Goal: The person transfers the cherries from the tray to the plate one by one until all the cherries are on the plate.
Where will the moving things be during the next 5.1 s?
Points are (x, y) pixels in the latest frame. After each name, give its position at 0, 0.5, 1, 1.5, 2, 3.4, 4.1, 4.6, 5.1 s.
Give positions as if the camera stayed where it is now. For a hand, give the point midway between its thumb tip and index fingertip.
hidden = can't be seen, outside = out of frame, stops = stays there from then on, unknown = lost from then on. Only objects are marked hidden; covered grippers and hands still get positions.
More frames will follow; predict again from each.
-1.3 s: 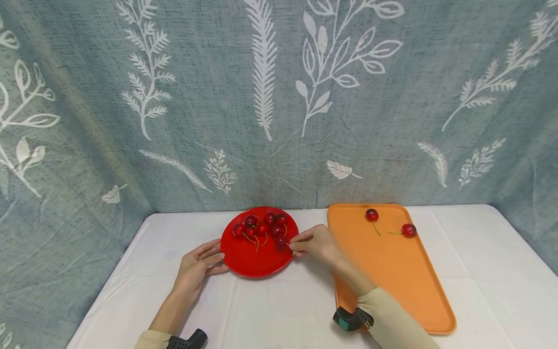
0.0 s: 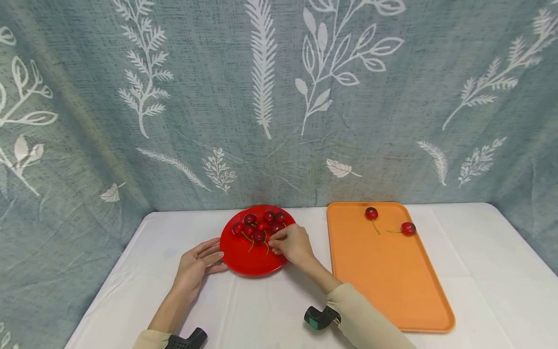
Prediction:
red cherry: (371, 213) (371, 213) (371, 213) (371, 213) (371, 214) (332, 210) (299, 215) (276, 228) (267, 234)
right hand: (259, 239) (270, 233) (323, 206) (354, 212) (357, 225) (322, 217) (294, 225) (271, 236) (264, 242)

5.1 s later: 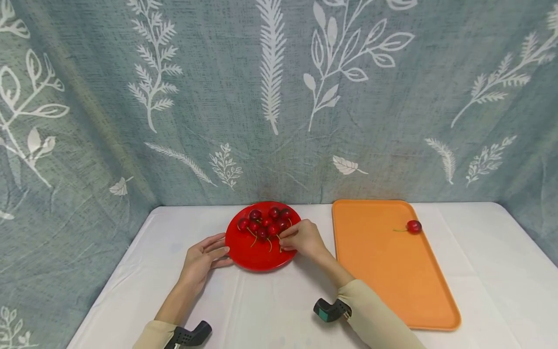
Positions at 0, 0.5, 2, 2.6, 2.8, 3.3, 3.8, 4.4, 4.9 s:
red cherry: (414, 227) (414, 227) (414, 227) (414, 227) (414, 223) (410, 217) (405, 216) (395, 214) (375, 215)
right hand: (269, 238) (272, 238) (346, 213) (386, 229) (389, 230) (395, 228) (393, 228) (382, 225) (367, 223)

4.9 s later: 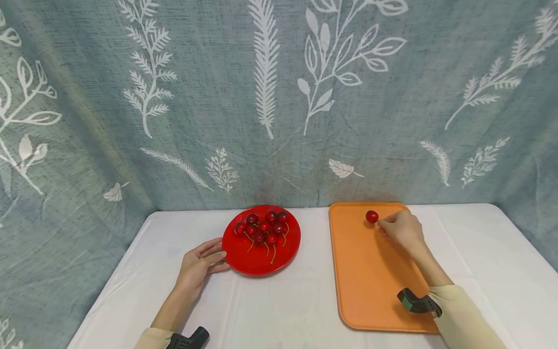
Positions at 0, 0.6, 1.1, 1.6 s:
red cherry: (371, 217) (329, 220) (289, 232) hidden
right hand: (364, 225) (322, 230) (284, 240) unknown

